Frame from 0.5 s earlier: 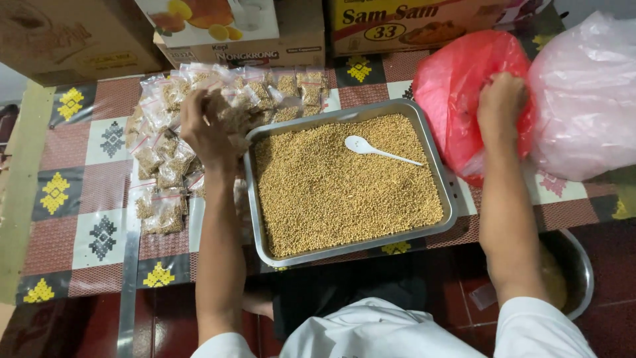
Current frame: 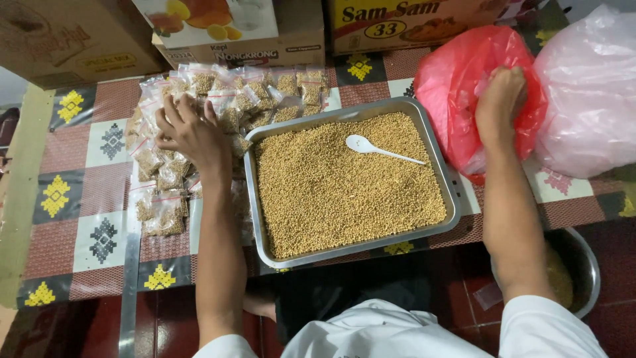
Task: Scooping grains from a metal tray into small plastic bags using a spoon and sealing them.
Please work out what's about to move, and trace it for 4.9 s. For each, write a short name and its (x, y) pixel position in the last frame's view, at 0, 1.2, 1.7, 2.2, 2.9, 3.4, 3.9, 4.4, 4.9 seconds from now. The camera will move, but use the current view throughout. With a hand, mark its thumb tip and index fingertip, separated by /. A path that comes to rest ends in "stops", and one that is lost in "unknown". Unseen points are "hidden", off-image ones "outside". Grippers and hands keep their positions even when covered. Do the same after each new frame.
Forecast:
small empty clear zip bag: hidden (376, 122) (355, 152) (359, 130) (364, 141) (370, 134) (371, 135) (367, 133) (367, 133)
left hand: (209, 103)/(192, 97) (297, 132)/(274, 142) (341, 172)/(331, 165) (369, 143)/(367, 130) (360, 142)/(363, 135) (365, 139)/(372, 121) stops
right hand: (499, 79)/(491, 80) (385, 119)/(386, 116) (365, 156)/(364, 151) (358, 129)/(360, 118) (363, 136)/(366, 130) (377, 120)/(367, 123) (373, 122)/(369, 123) (375, 117)/(371, 125) (368, 123)/(367, 123)

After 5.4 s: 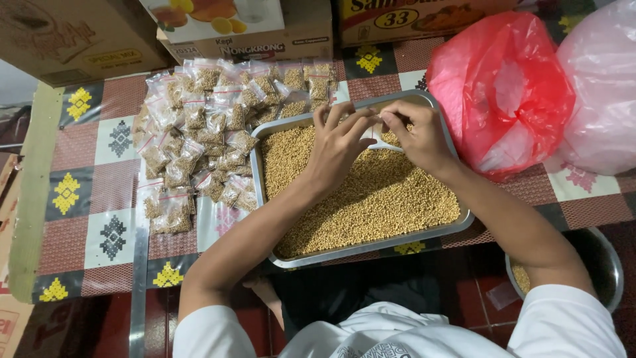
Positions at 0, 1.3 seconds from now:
small empty clear zip bag: (376, 127) (357, 116)
left hand: (375, 135)/(378, 119) (362, 116)/(365, 102)
right hand: (380, 111)/(372, 118) (390, 131)/(391, 124)

